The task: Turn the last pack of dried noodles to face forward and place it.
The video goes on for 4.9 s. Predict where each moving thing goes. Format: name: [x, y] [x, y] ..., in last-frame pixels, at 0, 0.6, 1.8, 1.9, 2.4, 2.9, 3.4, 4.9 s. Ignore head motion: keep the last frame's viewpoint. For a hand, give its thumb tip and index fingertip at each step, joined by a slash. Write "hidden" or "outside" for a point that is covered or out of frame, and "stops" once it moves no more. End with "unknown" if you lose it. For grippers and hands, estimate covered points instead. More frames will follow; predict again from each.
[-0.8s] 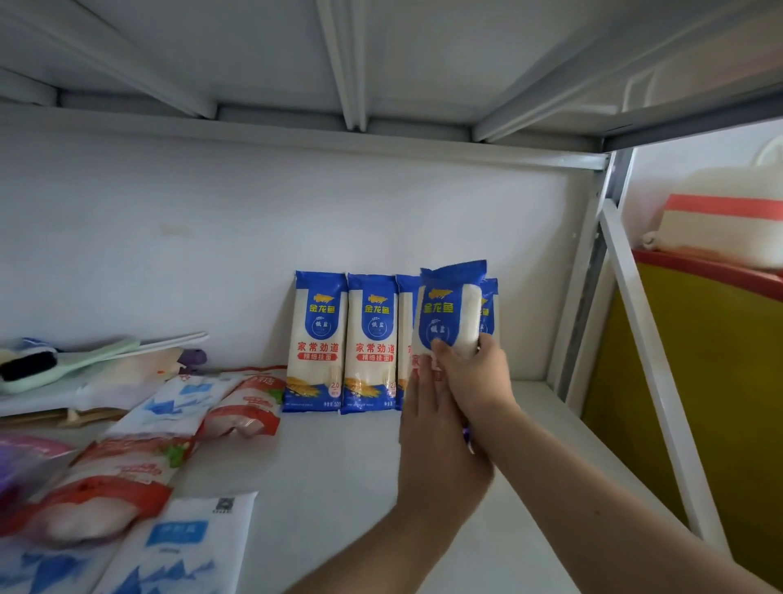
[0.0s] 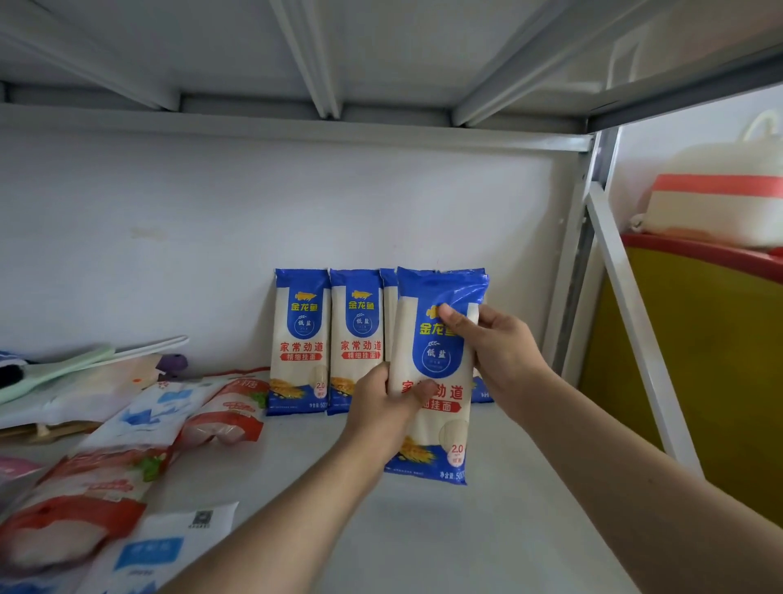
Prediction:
blue and white dried noodle pack: [434, 374] [440, 382] [445, 385] [445, 384] [440, 369] [474, 356] [531, 345] [516, 333]
left hand: [434, 376]/[421, 360] [434, 327]/[428, 329] [442, 312]/[430, 320] [456, 386]/[436, 363] [441, 393]/[431, 380] [475, 379]/[461, 366] [515, 396]/[512, 378] [501, 386]/[502, 350]
right hand: [437, 308]/[440, 314] [459, 298]/[451, 303] [473, 300]/[453, 308] [473, 298]/[454, 307] [450, 393]/[445, 386] [485, 399]/[481, 384] [539, 375]/[539, 364] [522, 356]/[525, 347]

